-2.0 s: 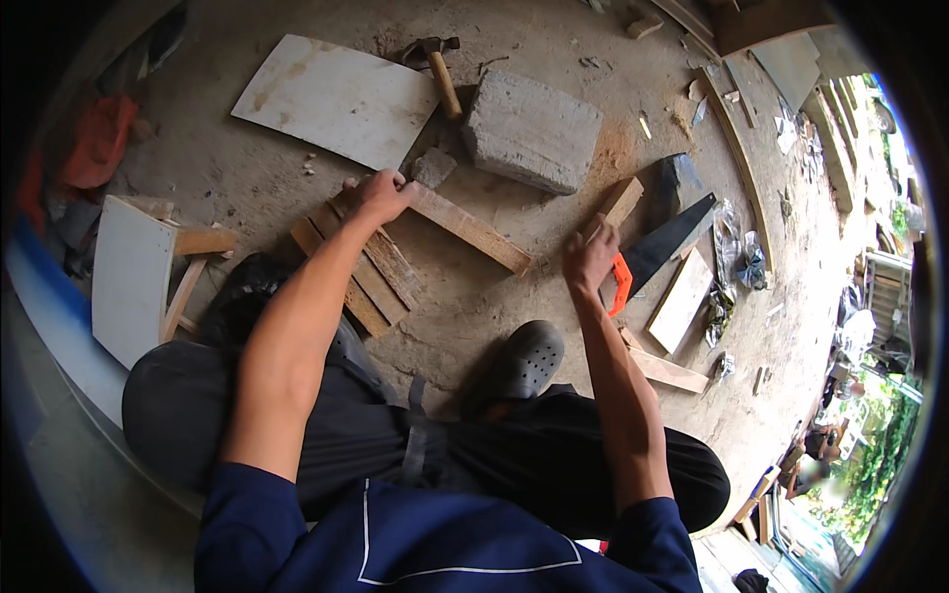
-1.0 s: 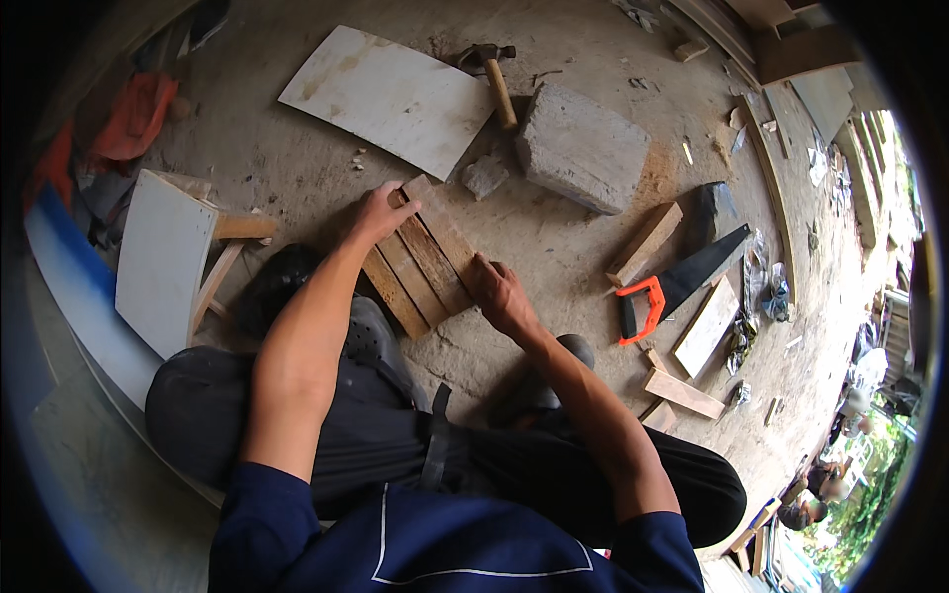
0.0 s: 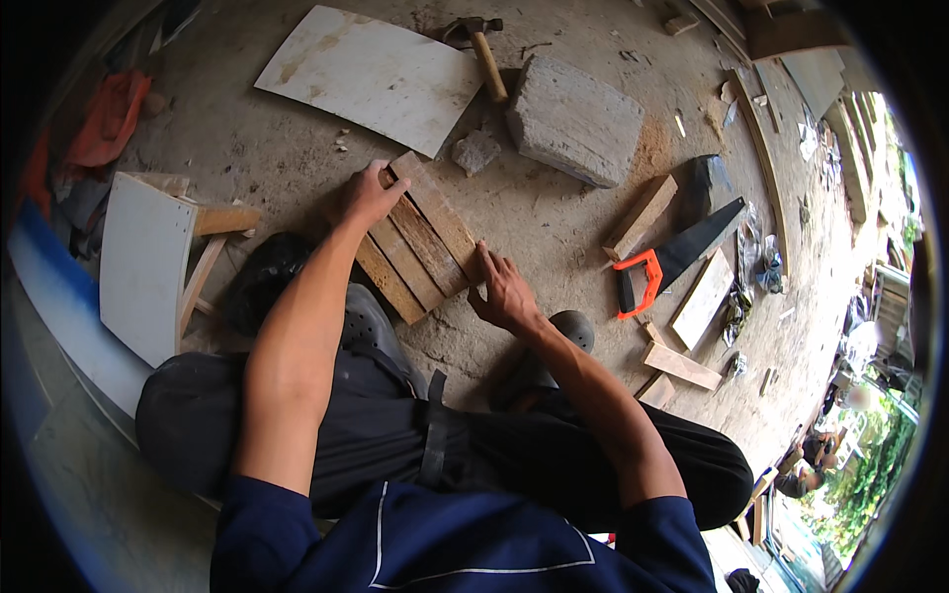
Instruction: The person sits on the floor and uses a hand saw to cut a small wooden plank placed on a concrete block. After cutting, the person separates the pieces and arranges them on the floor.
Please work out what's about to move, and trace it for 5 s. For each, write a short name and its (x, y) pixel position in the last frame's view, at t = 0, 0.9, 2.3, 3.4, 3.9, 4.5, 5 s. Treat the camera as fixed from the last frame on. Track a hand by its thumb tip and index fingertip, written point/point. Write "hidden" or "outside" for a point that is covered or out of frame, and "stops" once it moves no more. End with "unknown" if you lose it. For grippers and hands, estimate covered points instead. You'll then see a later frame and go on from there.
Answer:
short wooden plank: (439, 216) (485, 197) (571, 127) stops
hand saw with orange handle: (678, 256) (678, 256) (678, 256) (674, 245) (696, 250) (678, 180) (663, 180)
left hand: (408, 181)/(384, 163) (479, 189)/(486, 146) (627, 148)/(602, 131) (632, 143)/(596, 124) (628, 152)/(593, 129) (615, 148)/(587, 130) (605, 137)/(591, 132)
right hand: (477, 291)/(487, 241) (529, 239)/(529, 198) (637, 140)/(626, 139) (600, 281)/(624, 269) (636, 282)/(648, 292) (648, 212)/(643, 224) (635, 220)/(632, 229)

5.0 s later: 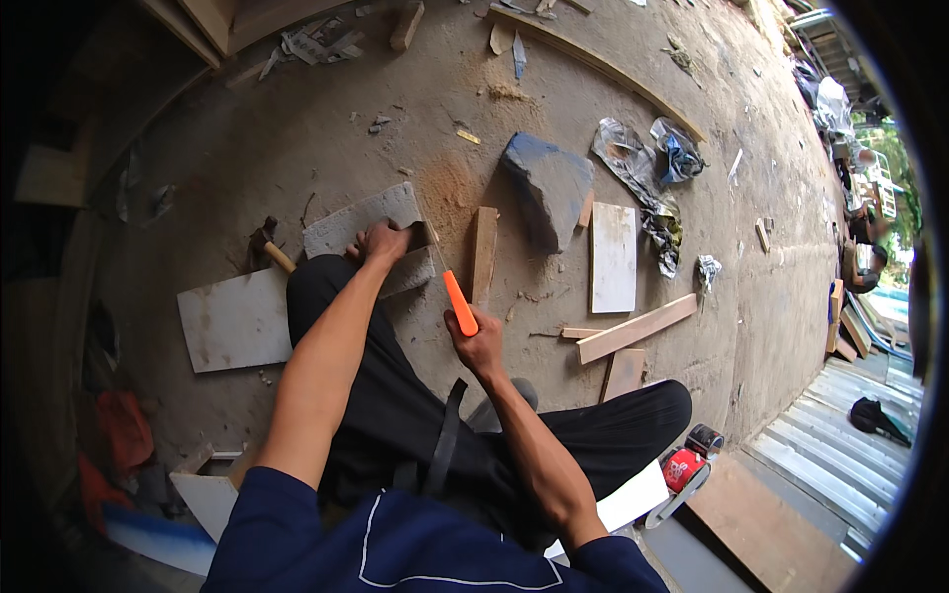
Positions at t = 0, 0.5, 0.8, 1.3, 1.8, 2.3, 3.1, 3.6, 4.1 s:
hand saw with orange handle: (443, 264) (437, 256) (450, 296) (499, 278) (478, 253) (454, 231) (457, 241) (461, 250) (461, 257)
left hand: (406, 232)/(398, 230) (397, 229)/(392, 230) (408, 234)/(395, 233) (418, 253)/(402, 218) (432, 246)/(410, 214) (432, 220)/(420, 221) (414, 228)/(410, 225) (415, 227)/(409, 226) (417, 220)/(412, 220)
right hand: (448, 314)/(456, 317) (444, 326)/(448, 324) (455, 369)/(460, 366) (496, 346)/(499, 345) (485, 321)/(489, 320) (469, 299)/(475, 298) (465, 308)/(468, 307) (472, 316)/(476, 317) (484, 328)/(492, 333)

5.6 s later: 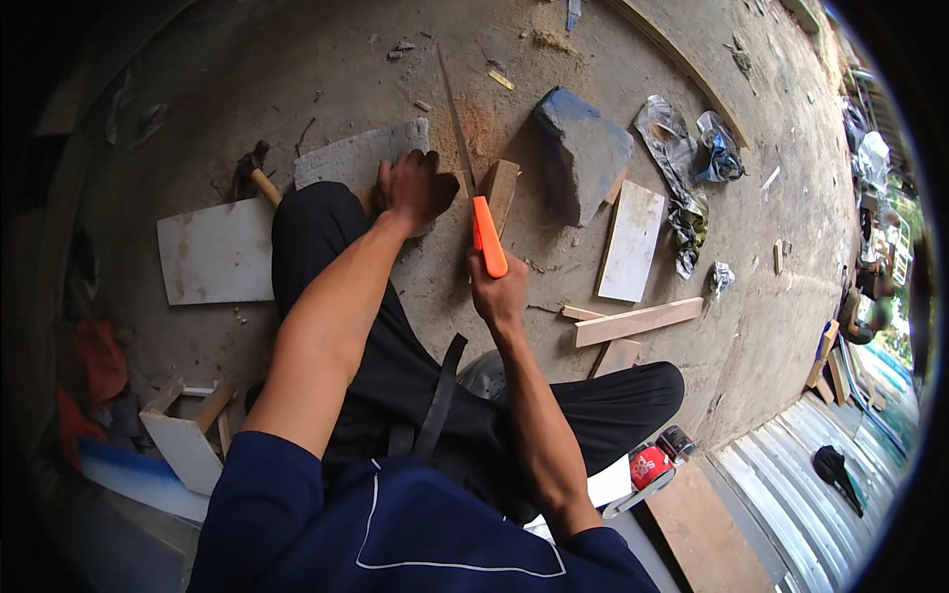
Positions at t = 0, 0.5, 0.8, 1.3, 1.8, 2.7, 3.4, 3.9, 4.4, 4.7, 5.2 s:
hand saw with orange handle: (470, 181) (466, 189) (465, 180) (467, 194) (473, 200) (466, 185) (472, 189) (479, 210) (475, 213) (476, 222) (472, 182)
left hand: (446, 180)/(434, 174) (449, 177)/(433, 172) (448, 179)/(433, 172) (445, 181)/(432, 173) (443, 170)/(431, 165) (431, 164)/(422, 156) (435, 172)/(434, 167) (430, 165)/(425, 166) (432, 166)/(426, 167) (426, 158)/(425, 161) (436, 156)/(433, 162)
right hand: (471, 256)/(476, 255) (466, 259)/(471, 259) (465, 255)/(469, 256) (470, 264)/(475, 268) (478, 280)/(482, 281) (476, 259)/(484, 265) (475, 263)/(483, 266) (491, 291)/(497, 291) (483, 290)/(492, 293) (481, 290)/(493, 297) (478, 257)/(486, 263)

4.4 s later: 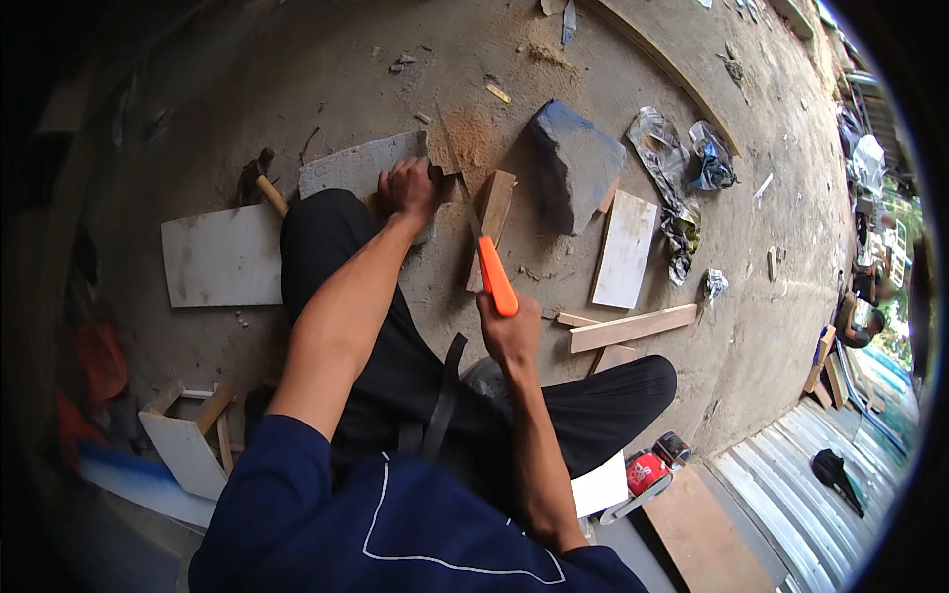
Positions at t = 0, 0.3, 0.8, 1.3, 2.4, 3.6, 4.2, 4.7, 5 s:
hand saw with orange handle: (474, 221) (476, 230) (472, 191) (459, 193) (476, 192) (474, 217) (476, 213) (473, 202) (477, 211)
left hand: (434, 176)/(428, 177) (428, 168)/(427, 170) (437, 166)/(434, 171) (417, 168)/(414, 171) (432, 168)/(432, 171) (425, 168)/(426, 171) (429, 165)/(432, 168) (434, 169)/(432, 173) (435, 171)/(434, 172)
right hand: (481, 295)/(490, 298) (479, 295)/(491, 302) (476, 263)/(484, 269) (456, 270)/(465, 274) (481, 267)/(491, 279) (481, 297)/(491, 307) (482, 289)/(493, 297) (477, 280)/(489, 289) (480, 279)/(490, 288)

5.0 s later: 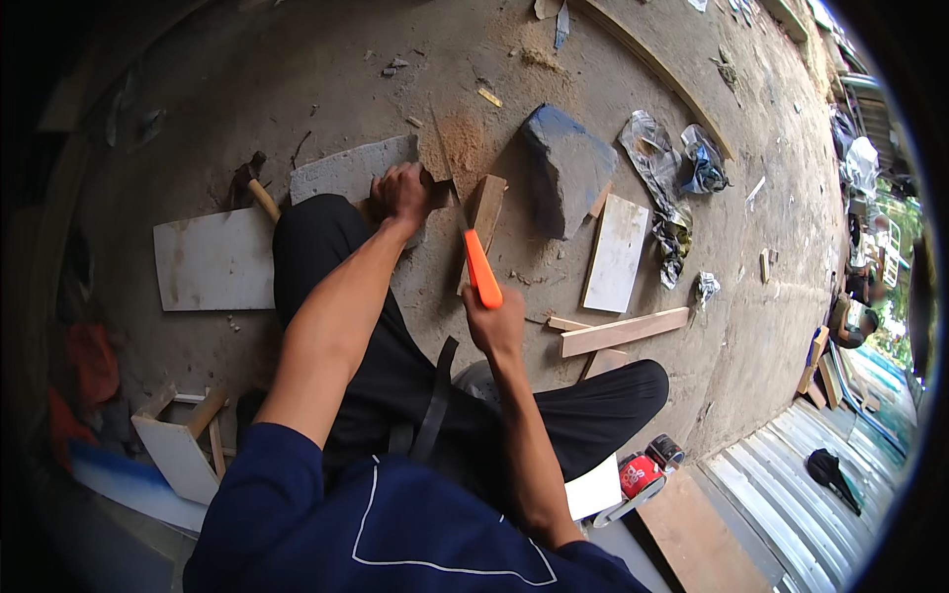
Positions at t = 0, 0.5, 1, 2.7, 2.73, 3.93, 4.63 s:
hand saw with orange handle: (463, 215) (463, 219) (472, 263) (463, 238) (460, 223) (466, 230) (471, 252)
right hand: (466, 283)/(476, 292) (468, 294)/(478, 303) (480, 344)/(491, 354) (464, 312)/(472, 316) (462, 304)/(470, 308) (476, 321)/(485, 329) (478, 322)/(488, 329)

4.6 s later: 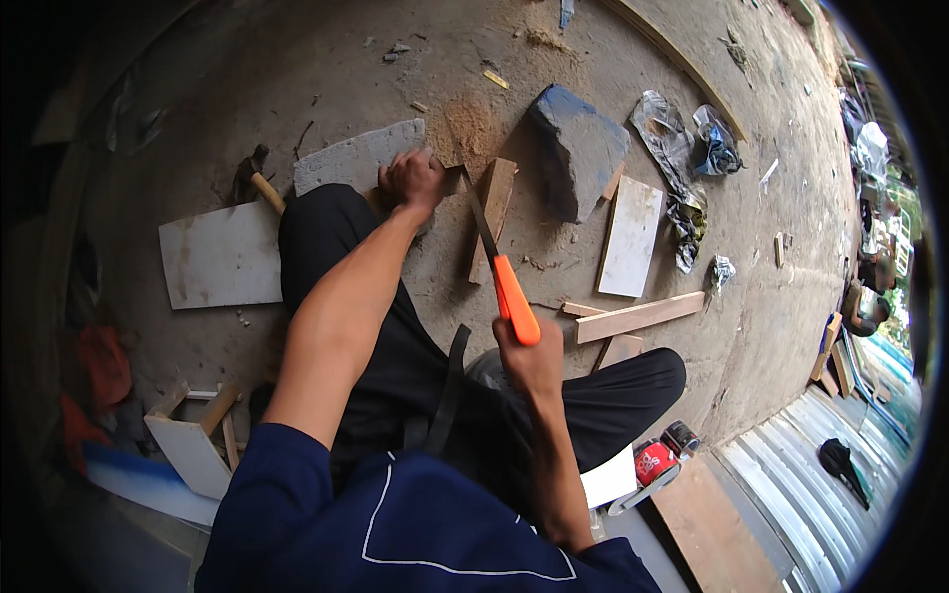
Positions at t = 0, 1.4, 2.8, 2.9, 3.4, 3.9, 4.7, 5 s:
hand saw with orange handle: (488, 239) (486, 229) (477, 197) (480, 202) (480, 205) (491, 213) (485, 186) (482, 200)
right hand: (494, 311)/(505, 319) (491, 313)/(500, 318) (485, 281)/(495, 290) (484, 276)/(493, 284) (483, 280)/(494, 289) (499, 299)/(509, 308) (494, 263)/(503, 270) (480, 271)/(489, 274)

